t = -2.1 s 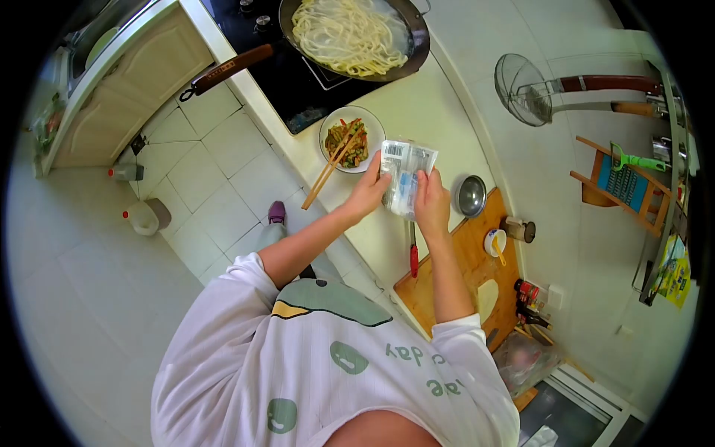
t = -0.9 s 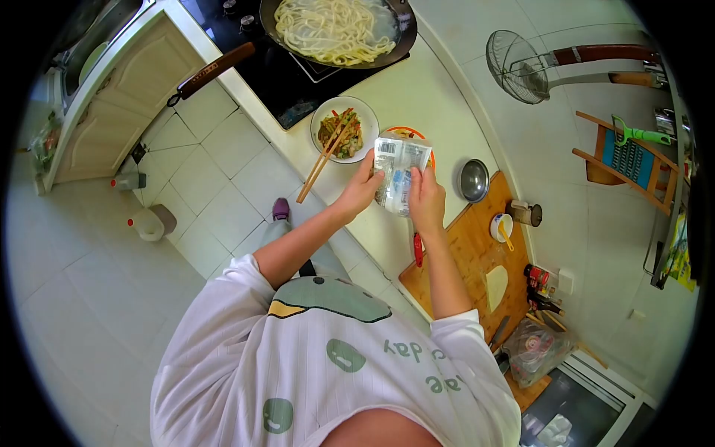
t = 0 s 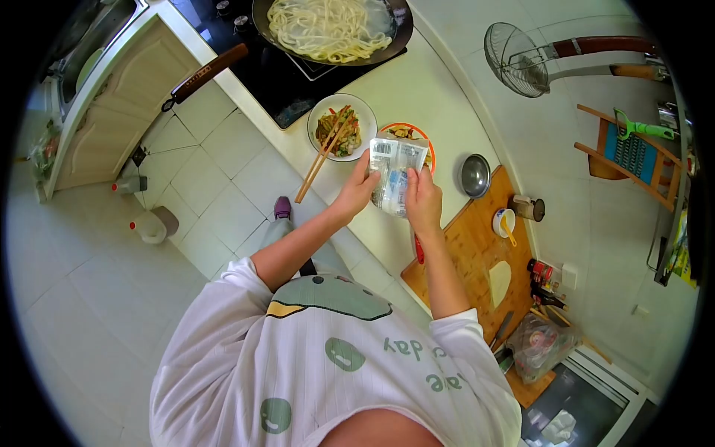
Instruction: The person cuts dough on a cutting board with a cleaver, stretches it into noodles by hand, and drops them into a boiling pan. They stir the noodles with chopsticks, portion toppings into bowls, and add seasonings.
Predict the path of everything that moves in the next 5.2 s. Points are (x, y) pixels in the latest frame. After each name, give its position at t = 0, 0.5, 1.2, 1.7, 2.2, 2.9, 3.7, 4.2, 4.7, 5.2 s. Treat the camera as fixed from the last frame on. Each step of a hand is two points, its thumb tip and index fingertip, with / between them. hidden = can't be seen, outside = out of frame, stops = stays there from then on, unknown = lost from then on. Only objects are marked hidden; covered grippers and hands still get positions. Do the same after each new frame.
white plastic seasoning packet: (394, 174) (392, 178) (392, 179) (404, 173) (464, 129) (484, 129) stops
clear dispenser jug with flip lid: (527, 207) (527, 207) (527, 207) (527, 207) (527, 207) (527, 207) (517, 199) (471, 191) (418, 169) (411, 159)
left hand: (378, 176)/(374, 151) (380, 175)/(373, 149) (381, 177)/(376, 148) (392, 175)/(388, 141) (441, 173)/(441, 132) (482, 243)/(482, 224) (480, 235)/(477, 217) (450, 226)/(436, 194) (415, 201)/(399, 172) (405, 197)/(388, 168)
right hand: (408, 173)/(410, 181) (411, 176)/(412, 183) (413, 177)/(414, 186) (424, 178)/(421, 179) (490, 150)/(488, 144) (528, 191)/(524, 193) (544, 205)/(533, 214) (492, 178)/(497, 193) (413, 141)/(428, 154) (392, 133)/(409, 143)

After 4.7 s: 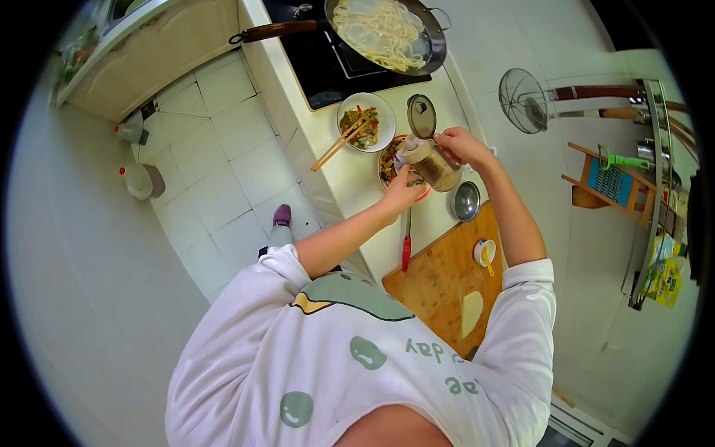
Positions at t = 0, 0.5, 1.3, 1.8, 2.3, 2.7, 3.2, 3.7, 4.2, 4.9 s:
clear dispenser jug with flip lid: (431, 163) (425, 154) (441, 150) (449, 147) (444, 150) (454, 147) (452, 151) (503, 212) (514, 228) (520, 245)
left hand: (425, 188)/(413, 164) (417, 182)/(404, 159) (432, 178)/(421, 155) (439, 176)/(430, 154) (437, 186)/(427, 163) (443, 182)/(435, 162) (440, 186)/(430, 158) (456, 224)/(454, 203) (485, 247)/(483, 226) (496, 310)/(493, 301)
right hand: (434, 135)/(444, 149) (417, 126)/(430, 137) (431, 121)/(442, 133) (436, 117)/(448, 128) (428, 123)/(443, 132) (438, 118)/(452, 129) (455, 125)/(463, 140) (519, 222)/(507, 228) (513, 234)/(503, 231) (500, 322)/(499, 321)

